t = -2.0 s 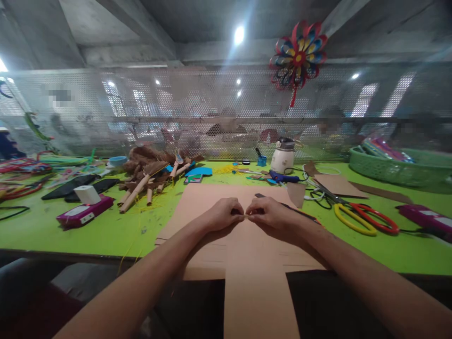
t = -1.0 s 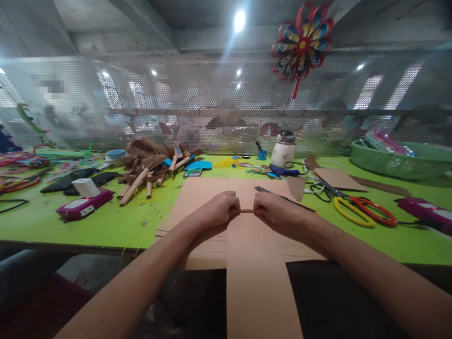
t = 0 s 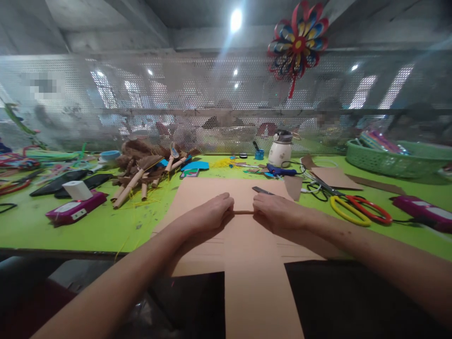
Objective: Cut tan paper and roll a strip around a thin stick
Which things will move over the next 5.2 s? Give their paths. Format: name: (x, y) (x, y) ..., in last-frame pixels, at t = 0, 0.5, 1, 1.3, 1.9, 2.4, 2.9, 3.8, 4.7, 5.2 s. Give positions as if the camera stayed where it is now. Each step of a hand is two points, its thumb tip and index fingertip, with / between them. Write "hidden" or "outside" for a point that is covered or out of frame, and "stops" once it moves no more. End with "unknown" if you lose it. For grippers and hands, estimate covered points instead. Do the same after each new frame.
long tan paper strip: (255, 273) (256, 273) (260, 259) (261, 259) (251, 253) (254, 251) (250, 250) (246, 253) (257, 256) (252, 256)
left hand: (232, 213)/(231, 216) (230, 213)/(229, 217) (239, 203)/(230, 216) (242, 212)/(232, 222) (236, 205)/(233, 213) (245, 203)/(241, 220) (241, 205)/(232, 220) (233, 204)/(227, 214) (236, 209)/(228, 218) (236, 209)/(230, 218)
right hand: (258, 214)/(260, 216) (259, 217)/(261, 222) (260, 210)/(252, 213) (260, 209)/(252, 214) (243, 200)/(251, 211) (247, 203)/(250, 209) (247, 205)/(246, 210) (249, 201)/(258, 210) (246, 207)/(249, 214) (245, 207)/(246, 215)

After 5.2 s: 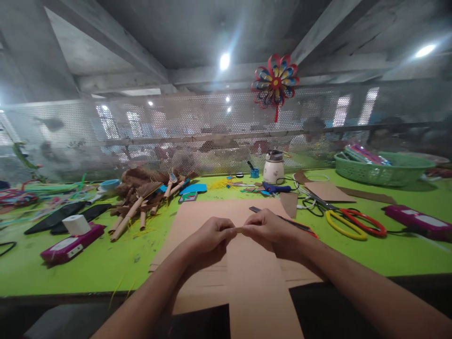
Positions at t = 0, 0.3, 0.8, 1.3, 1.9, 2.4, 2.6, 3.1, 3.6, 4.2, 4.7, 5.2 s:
long tan paper strip: (256, 283) (256, 284) (259, 275) (227, 271) (261, 298) (261, 300) (263, 300) (261, 302) (264, 302) (266, 299) (269, 298) (260, 286)
left hand: (237, 233)/(232, 242) (238, 232)/(233, 241) (239, 227)/(234, 239) (236, 222)/(240, 225) (240, 235)/(241, 236) (237, 237)/(240, 240) (237, 238)/(239, 241) (237, 239)/(239, 247) (239, 241)/(239, 247) (232, 238)/(230, 243) (237, 245)/(238, 249) (238, 216)/(232, 231)
right hand: (245, 230)/(247, 238) (246, 230)/(246, 239) (253, 237)/(240, 223) (252, 223)/(252, 226) (246, 234)/(245, 237) (247, 235)/(247, 241) (250, 235)/(250, 242) (255, 235)/(255, 242) (257, 237)/(258, 242) (258, 236)/(261, 241) (261, 240)/(261, 243) (255, 233)/(256, 239)

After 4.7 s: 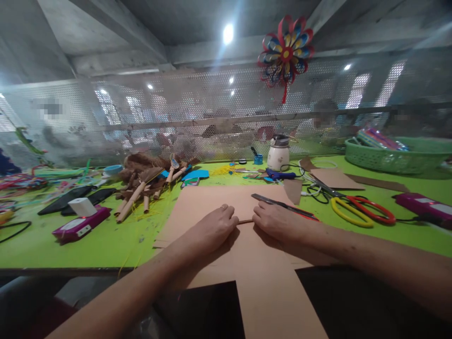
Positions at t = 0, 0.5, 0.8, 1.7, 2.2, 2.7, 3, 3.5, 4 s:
long tan paper strip: (266, 278) (257, 267) (257, 260) (257, 261) (260, 260) (257, 258) (258, 260) (251, 261) (248, 261)
left hand: (236, 229)/(236, 233) (237, 201)/(231, 216) (236, 209)/(230, 219) (243, 213)/(239, 222) (239, 216)/(234, 224) (237, 213)/(229, 223) (236, 211)/(228, 223) (232, 218)/(228, 224) (239, 218)/(235, 226)
right hand: (260, 225)/(260, 227) (255, 217)/(256, 223) (253, 214)/(250, 218) (253, 207)/(263, 217) (254, 208)/(261, 214) (254, 207)/(260, 213) (257, 207)/(260, 213) (249, 216)/(263, 220) (248, 222)/(259, 230)

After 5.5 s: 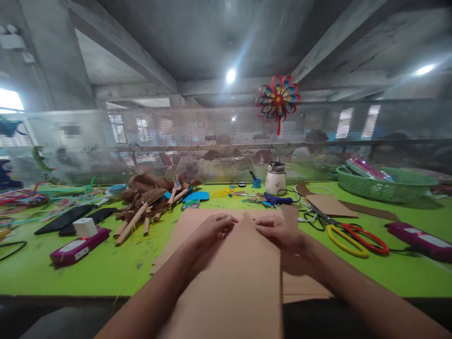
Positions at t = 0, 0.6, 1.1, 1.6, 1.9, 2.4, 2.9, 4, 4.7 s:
long tan paper strip: (239, 279) (253, 295) (260, 305) (256, 306) (258, 309) (258, 308) (260, 311) (256, 304) (254, 296)
left hand: (238, 225)/(238, 240) (233, 243)/(235, 245) (242, 247)/(243, 248) (242, 245)/(243, 249) (241, 247)/(241, 251) (240, 246)/(237, 245) (238, 248)/(236, 252) (245, 227)/(238, 241) (249, 236)/(237, 246)
right hand: (258, 230)/(251, 234) (243, 243)/(243, 246) (247, 246)/(249, 247) (252, 246)/(253, 252) (255, 245)/(256, 250) (257, 244)/(258, 249) (263, 246)/(264, 249) (262, 249)/(261, 254) (262, 225)/(261, 232)

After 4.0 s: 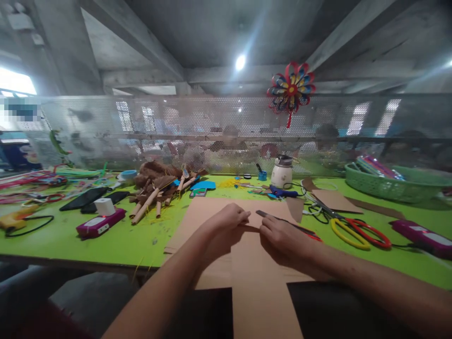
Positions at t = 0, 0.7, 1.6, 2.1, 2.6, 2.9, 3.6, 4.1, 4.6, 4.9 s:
long tan paper strip: (259, 281) (258, 273) (274, 274) (272, 274) (277, 263) (279, 258) (268, 272) (254, 285) (262, 287) (263, 287)
left hand: (251, 214)/(244, 226) (255, 222)/(243, 231) (252, 220)/(241, 229) (250, 223)/(242, 233) (250, 214)/(244, 224) (260, 224)/(258, 231) (250, 204)/(252, 214) (246, 231)/(245, 235) stops
right hand: (266, 235)/(265, 239) (268, 213)/(266, 220) (264, 215)/(270, 224) (265, 215)/(274, 223) (274, 202)/(264, 199) (270, 227)/(259, 217) (260, 224)/(263, 231) (256, 231)/(254, 234) (256, 233)/(256, 235) (257, 232)/(259, 235)

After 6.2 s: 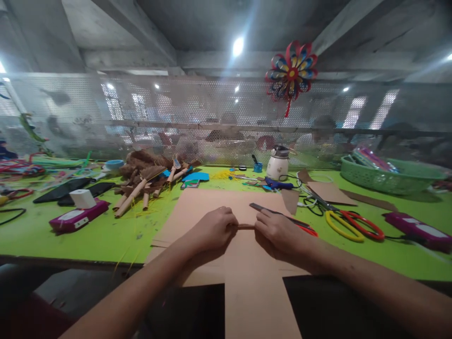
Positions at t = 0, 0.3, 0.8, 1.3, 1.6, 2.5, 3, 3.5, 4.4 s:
long tan paper strip: (254, 281) (247, 270) (256, 273) (256, 268) (257, 265) (270, 264) (274, 264) (271, 266) (269, 269)
left hand: (237, 229)/(237, 232) (244, 215)/(239, 226) (243, 222)/(232, 228) (243, 218)/(240, 228) (245, 217)/(244, 229) (254, 221)/(251, 231) (248, 218)/(244, 229) (246, 221)/(238, 233) (253, 220)/(249, 231)
right hand: (262, 232)/(259, 236) (260, 228)/(260, 234) (264, 225)/(256, 225) (260, 210)/(266, 224) (256, 215)/(263, 224) (264, 209)/(267, 222) (265, 204)/(266, 214) (264, 212)/(266, 218) (254, 218)/(256, 225)

